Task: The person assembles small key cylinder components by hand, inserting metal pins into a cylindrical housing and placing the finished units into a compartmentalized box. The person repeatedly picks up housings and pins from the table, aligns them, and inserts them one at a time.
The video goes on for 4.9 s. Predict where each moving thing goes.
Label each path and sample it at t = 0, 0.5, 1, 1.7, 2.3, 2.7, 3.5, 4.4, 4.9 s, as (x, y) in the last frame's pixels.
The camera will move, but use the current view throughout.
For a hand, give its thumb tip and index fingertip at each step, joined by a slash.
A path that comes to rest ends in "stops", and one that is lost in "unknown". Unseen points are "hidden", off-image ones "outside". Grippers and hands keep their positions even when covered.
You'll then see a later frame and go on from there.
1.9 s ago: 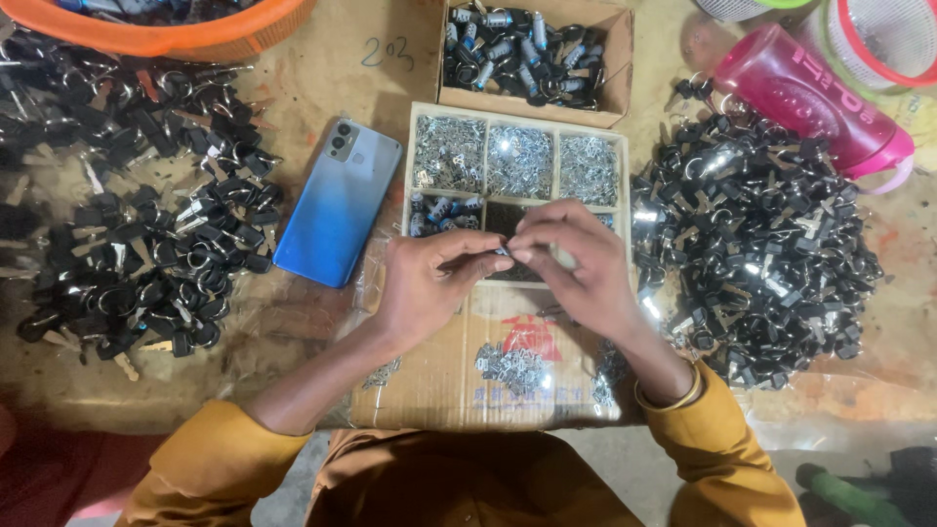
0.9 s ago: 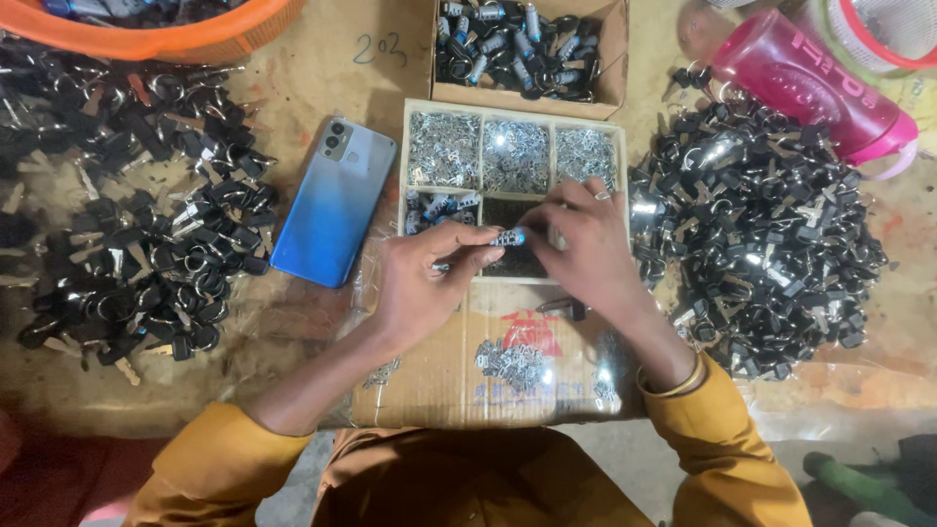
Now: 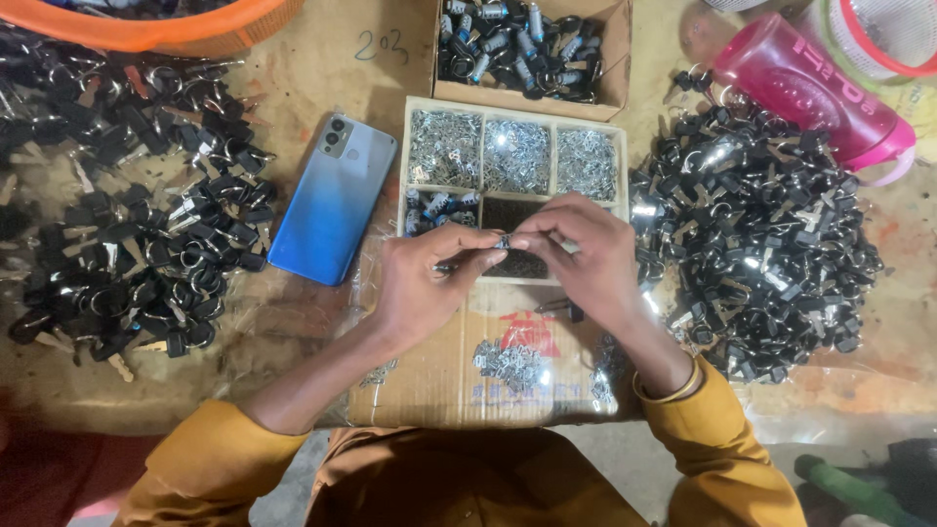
silver lock cylinder with blue cap: (501, 243) (509, 243) (502, 242) (508, 244) (402, 360) (358, 408) (464, 425) (440, 424) (442, 420)
left hand: (494, 257)/(494, 239) (496, 257)/(495, 239) (493, 256)/(490, 239) (493, 259)/(491, 244) (390, 379)/(376, 359) (351, 429)/(336, 401) (456, 442)/(451, 420) (432, 442)/(428, 419) (436, 438)/(429, 416)
right hand: (523, 233)/(526, 227) (524, 230)/(521, 223) (523, 243)/(509, 229) (576, 312)/(578, 301) (496, 393)/(503, 374) (419, 411)/(425, 377) (501, 428)/(501, 418) (477, 445)/(488, 400) (483, 448)/(484, 427)

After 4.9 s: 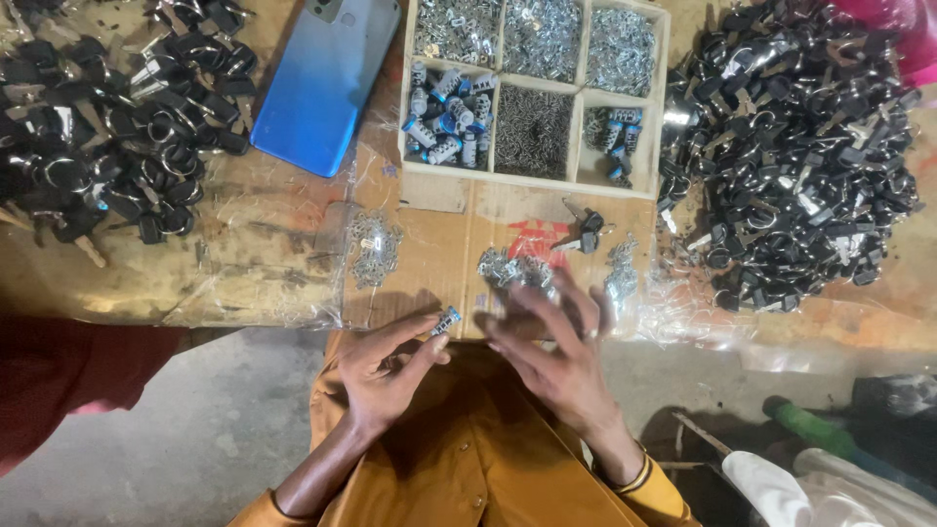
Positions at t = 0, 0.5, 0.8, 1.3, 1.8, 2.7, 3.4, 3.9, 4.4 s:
silver lock cylinder with blue cap: (445, 321) (454, 321) (452, 324) (367, 327) (440, 328) (455, 328) (438, 321) (437, 322) (376, 323)
left hand: (438, 339)/(431, 315) (443, 343)/(439, 316) (437, 345)/(433, 322) (365, 347)/(352, 327) (430, 349)/(425, 325) (445, 345)/(441, 325) (427, 340)/(425, 315) (425, 344)/(420, 322) (372, 346)/(362, 325)
right hand: (486, 352)/(489, 329) (477, 335)/(482, 318) (462, 337)/(467, 321) (402, 337)/(405, 291) (494, 332)/(489, 322) (491, 328)/(490, 301) (490, 351)/(490, 341) (449, 338)/(457, 322) (404, 287)/(393, 253)

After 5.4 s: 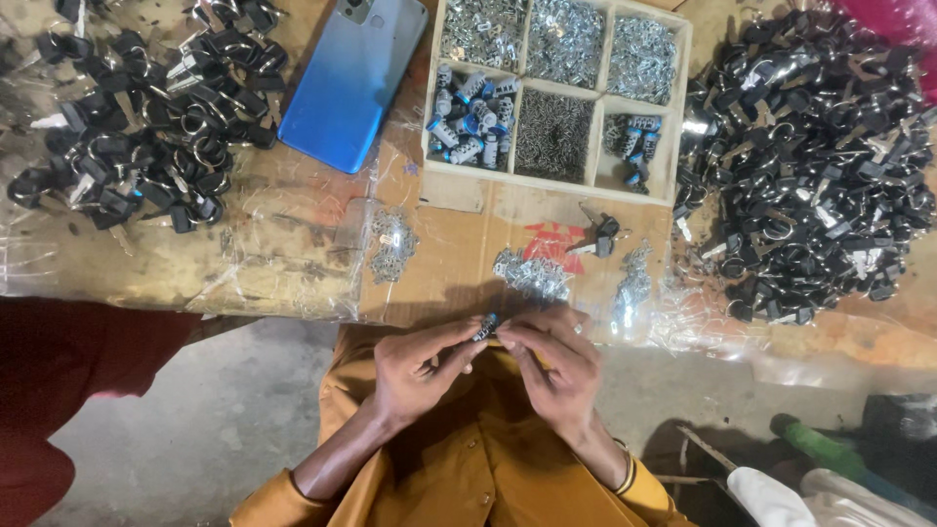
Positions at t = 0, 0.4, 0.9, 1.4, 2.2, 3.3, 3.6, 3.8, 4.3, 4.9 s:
silver lock cylinder with blue cap: (486, 326) (486, 326) (492, 324) (499, 325) (488, 318) (505, 359) (491, 345) (485, 348) (474, 362) hidden
black-headed keys on a ring: (602, 234) (602, 234) (602, 234) (602, 234) (602, 234) (610, 246) (644, 320) (546, 336) (517, 357) hidden
left hand: (475, 347)/(472, 322) (476, 347)/(473, 322) (475, 343)/(479, 332) (487, 340)/(483, 319) (479, 336)/(474, 312) (500, 369)/(501, 353) (481, 361)/(485, 342) (473, 360)/(480, 339) (463, 367)/(426, 368) (484, 371)/(447, 353)
right hand: (510, 335)/(508, 325) (513, 335)/(513, 322) (499, 350)/(510, 335) (607, 344)/(629, 328) (524, 338)/(530, 323) (607, 267)/(610, 242) (628, 324)/(645, 308) (550, 354)/(557, 337) (523, 389)/(528, 378) (584, 288)/(574, 293)

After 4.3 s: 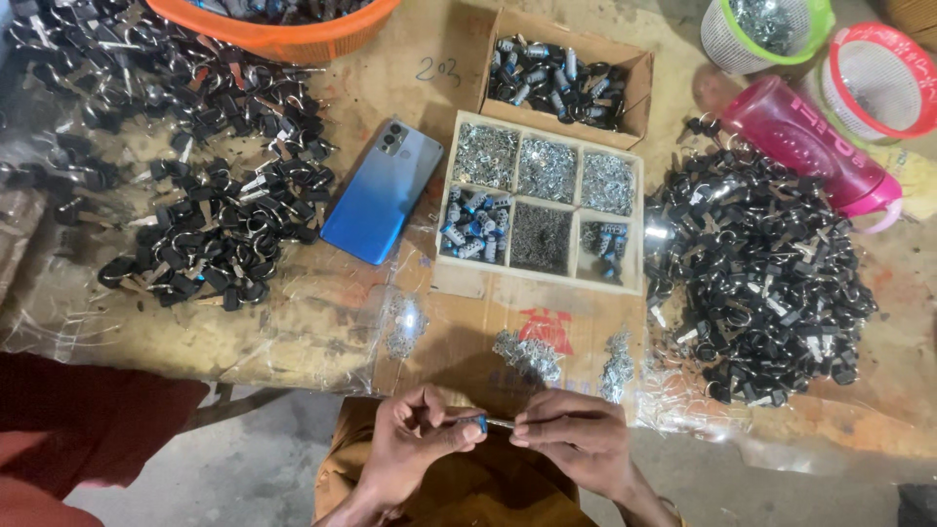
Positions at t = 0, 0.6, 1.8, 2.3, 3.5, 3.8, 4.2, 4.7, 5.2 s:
silver lock cylinder with blue cap: hidden hidden hidden hidden hidden hidden (616, 231) (572, 207) (532, 214)
black-headed keys on a ring: hidden hidden hidden hidden hidden hidden (711, 329) (680, 322) (608, 307)
left hand: (467, 426)/(434, 428) (486, 432)/(453, 415) (438, 202)/(429, 189) (427, 196)/(422, 179) (587, 238)/(601, 241) (595, 234)/(605, 238) (606, 238)/(616, 231) (566, 221)/(583, 201) (524, 226)/(538, 204)
right hand: (520, 445)/(524, 433) (569, 357)/(561, 361) unknown

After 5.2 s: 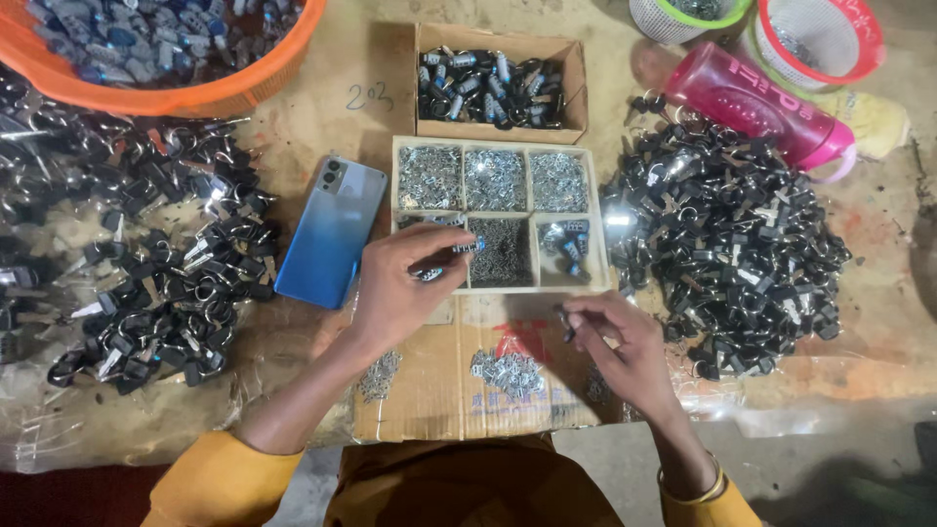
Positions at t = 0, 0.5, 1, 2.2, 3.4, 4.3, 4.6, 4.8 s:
black-headed keys on a ring: (568, 322) (562, 316) (527, 305) (550, 321) (540, 312) stops
right hand: (575, 323)/(566, 305) (565, 324)/(560, 308) (536, 323)/(536, 301) (562, 340)/(561, 316) (503, 237)/(502, 224) (490, 254)/(485, 240) (505, 238)/(502, 225) (504, 241)/(509, 235)

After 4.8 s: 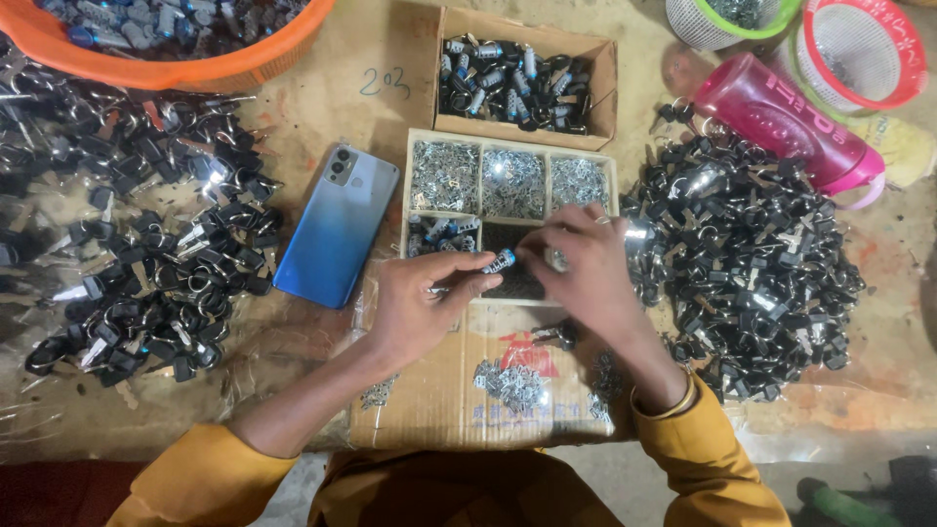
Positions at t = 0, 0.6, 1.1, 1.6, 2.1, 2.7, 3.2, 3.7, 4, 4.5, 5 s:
right hand: (524, 256)/(530, 251) (509, 265)/(507, 257) (511, 268)/(502, 258) (504, 277)/(498, 265) (521, 265)/(513, 250) (527, 259)/(525, 248) (518, 279)/(514, 264) (516, 281)/(505, 264) (525, 271)/(521, 254) (528, 251)/(535, 243) (512, 264)/(504, 258)

